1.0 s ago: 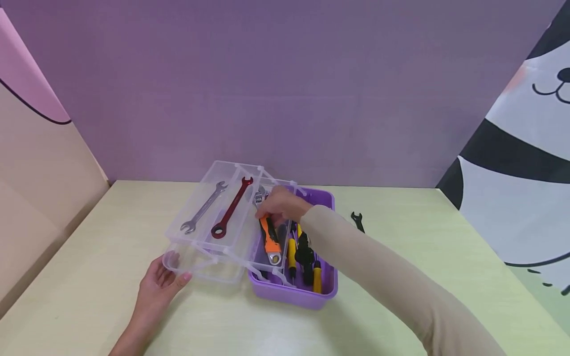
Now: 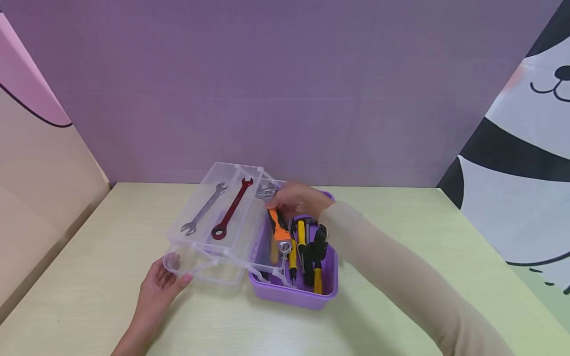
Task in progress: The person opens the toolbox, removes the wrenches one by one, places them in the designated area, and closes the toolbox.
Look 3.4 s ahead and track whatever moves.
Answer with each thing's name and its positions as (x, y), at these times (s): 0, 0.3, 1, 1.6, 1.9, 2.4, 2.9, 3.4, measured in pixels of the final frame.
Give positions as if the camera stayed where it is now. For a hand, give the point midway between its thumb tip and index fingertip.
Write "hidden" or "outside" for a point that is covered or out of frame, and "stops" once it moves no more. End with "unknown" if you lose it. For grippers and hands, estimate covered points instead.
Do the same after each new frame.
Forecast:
orange-handled adjustable wrench: hidden (280, 217) (300, 212) (314, 206) (326, 207) (344, 209) (360, 212) (370, 217)

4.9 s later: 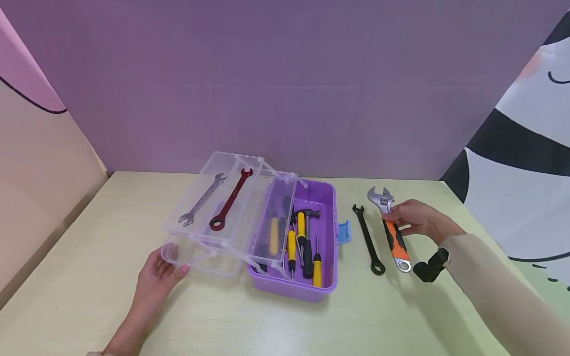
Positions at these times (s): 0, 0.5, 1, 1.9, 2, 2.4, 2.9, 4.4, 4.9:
orange-handled adjustable wrench: (391, 227) (392, 234) (391, 238) stops
right hand: (388, 216) (390, 222) (392, 226) (395, 228) (394, 228) (395, 229) (395, 230) (398, 221) (397, 212)

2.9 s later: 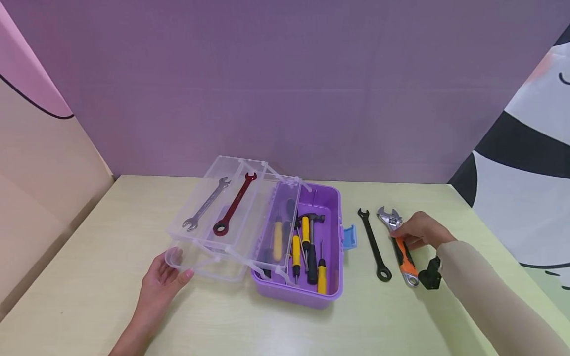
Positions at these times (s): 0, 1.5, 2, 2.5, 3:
right hand: (401, 234) (404, 226) (403, 216) (397, 205) (378, 195)

